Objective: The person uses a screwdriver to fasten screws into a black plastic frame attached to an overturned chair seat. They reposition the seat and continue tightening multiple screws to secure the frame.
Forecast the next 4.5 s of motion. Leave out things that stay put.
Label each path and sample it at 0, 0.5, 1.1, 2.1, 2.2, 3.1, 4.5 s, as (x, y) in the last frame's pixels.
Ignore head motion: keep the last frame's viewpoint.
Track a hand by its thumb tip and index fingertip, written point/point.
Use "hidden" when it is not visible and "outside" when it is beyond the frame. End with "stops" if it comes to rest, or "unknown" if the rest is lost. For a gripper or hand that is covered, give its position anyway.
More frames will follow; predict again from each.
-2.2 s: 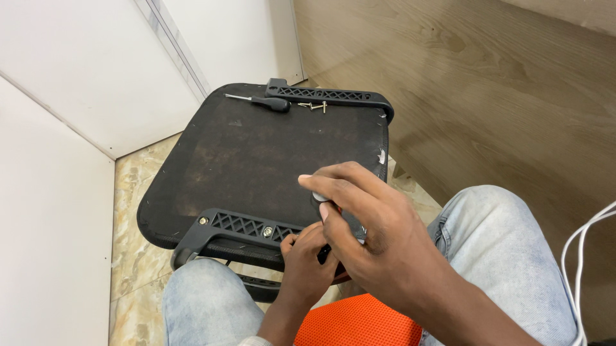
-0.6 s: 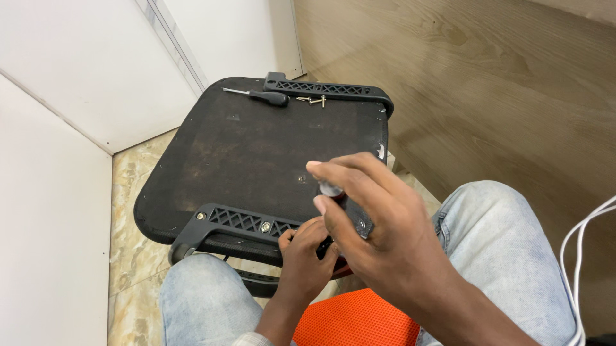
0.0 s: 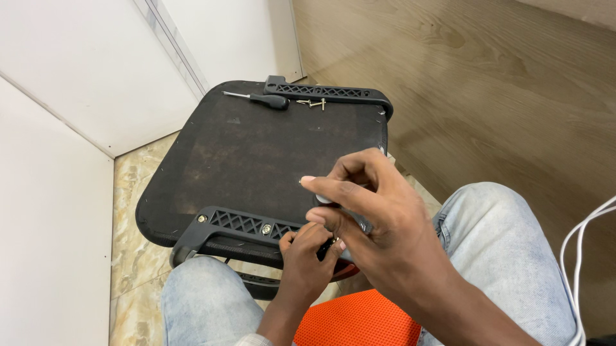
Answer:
left hand: (345, 244)/(337, 249) (343, 245)/(340, 245) (346, 246)/(340, 248) (346, 242)/(343, 239) (347, 242)/(343, 240) (346, 244)/(342, 242) (345, 241)/(342, 235)
right hand: (310, 215)/(303, 181) (316, 210)/(314, 179) (308, 216)/(306, 176) (317, 207)/(315, 169) (315, 206)/(312, 173) (321, 206)/(313, 176) (327, 203)/(321, 170)

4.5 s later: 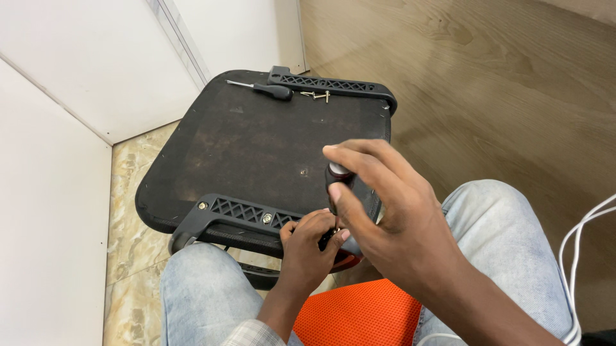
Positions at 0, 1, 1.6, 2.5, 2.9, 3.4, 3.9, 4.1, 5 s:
red and black screwdriver: (337, 181) (341, 187) (335, 191) (333, 190) (343, 187) (341, 190) (341, 183) (340, 193) (342, 197)
right hand: (334, 193)/(329, 159) (341, 190)/(330, 162) (326, 196)/(319, 171) (324, 202)/(319, 168) (352, 188)/(336, 137) (340, 188)/(334, 156) (327, 199)/(329, 157) (337, 187)/(332, 155) (326, 194)/(326, 164)

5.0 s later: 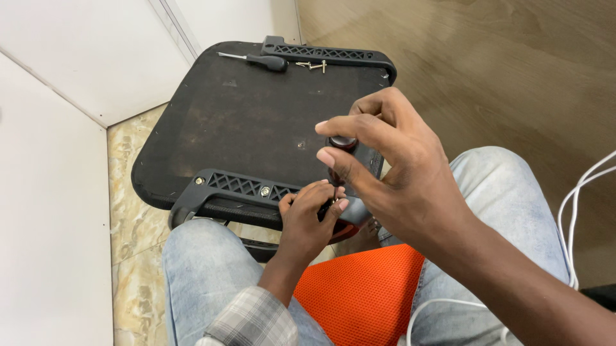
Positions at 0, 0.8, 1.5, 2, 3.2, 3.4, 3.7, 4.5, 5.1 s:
red and black screwdriver: (339, 161) (338, 164) (330, 156) (335, 163) (355, 169) (344, 164) (335, 157) (330, 168) (337, 164)
right hand: (322, 158)/(322, 128) (321, 171)/(326, 127) (321, 149)/(314, 117) (317, 152)/(313, 131) (339, 152)/(317, 115) (331, 162)/(324, 122) (333, 158)/(323, 116) (335, 163)/(315, 140) (335, 153)/(323, 125)

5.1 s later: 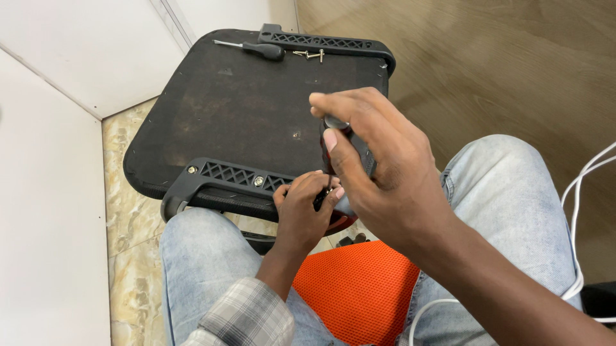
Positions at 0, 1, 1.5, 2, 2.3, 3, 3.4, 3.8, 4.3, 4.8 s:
red and black screwdriver: (330, 149) (319, 154) (327, 151) (328, 147) (344, 150) (385, 143) (372, 218) (330, 181) (344, 172) (386, 218)
silver bolt with washer: (329, 190) (328, 192) (330, 192) (330, 192) (332, 191) (297, 185) (277, 182) (303, 175) (314, 171) (311, 164)
left hand: (342, 192)/(338, 186) (340, 195)/(336, 194) (342, 196)/(337, 196) (341, 194)/(339, 189) (345, 194)/(340, 188) (309, 162)/(316, 167) (261, 167)/(265, 149) (284, 165)/(290, 144) (304, 160)/(328, 166) (311, 165)/(313, 165)
right hand: (328, 137)/(316, 109) (323, 148)/(304, 128) (306, 157)/(305, 120) (331, 145)/(318, 106) (329, 133)/(325, 96) (406, 98)/(403, 75) (356, 153)/(351, 157) (301, 185)/(307, 175) (316, 171)/(317, 172) (333, 167)/(336, 166)

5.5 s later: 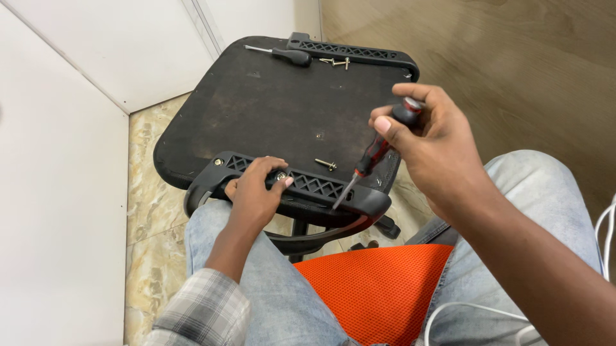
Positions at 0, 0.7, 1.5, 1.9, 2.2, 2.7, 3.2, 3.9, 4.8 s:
red and black screwdriver: (377, 146) (282, 131) (261, 133) (270, 134) (272, 135) (268, 138) (260, 134) (255, 140) (259, 134)
left hand: (288, 182)/(285, 169) (282, 184)/(278, 179) stops
right hand: (384, 120)/(396, 94) (268, 122)/(272, 95) (257, 128)/(237, 96) (254, 114)/(248, 90) (258, 122)/(248, 94) (254, 127)/(235, 101) (244, 139)/(232, 104) (248, 140)/(224, 115) (246, 143)/(237, 111)

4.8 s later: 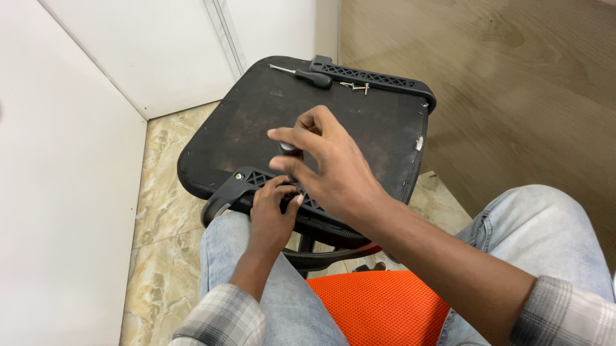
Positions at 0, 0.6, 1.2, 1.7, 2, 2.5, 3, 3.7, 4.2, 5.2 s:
red and black screwdriver: (291, 156) (290, 157) (286, 157) (286, 151) (284, 154) (278, 146) (292, 144) (292, 148) (293, 150) (284, 149)
silver bolt with washer: (298, 194) (292, 193) (293, 188) (291, 187) hidden hidden hidden (296, 183) (296, 188) (284, 190)
left hand: (302, 199)/(295, 192) (299, 199)/(296, 193) (299, 199)/(294, 193) (304, 217)/(293, 189) (301, 215)/(294, 186) (307, 205)/(309, 186) (303, 219)/(297, 181) (301, 220)/(289, 195) (303, 223)/(290, 192) (305, 224)/(293, 191)
right hand: (278, 163)/(272, 133) (287, 163)/(275, 133) (277, 167)/(276, 150) (284, 149)/(275, 125) (274, 161)/(272, 138) (271, 159)/(266, 130) (286, 149)/(277, 124) (285, 151)/(274, 121) (292, 156)/(286, 122) (279, 156)/(276, 120)

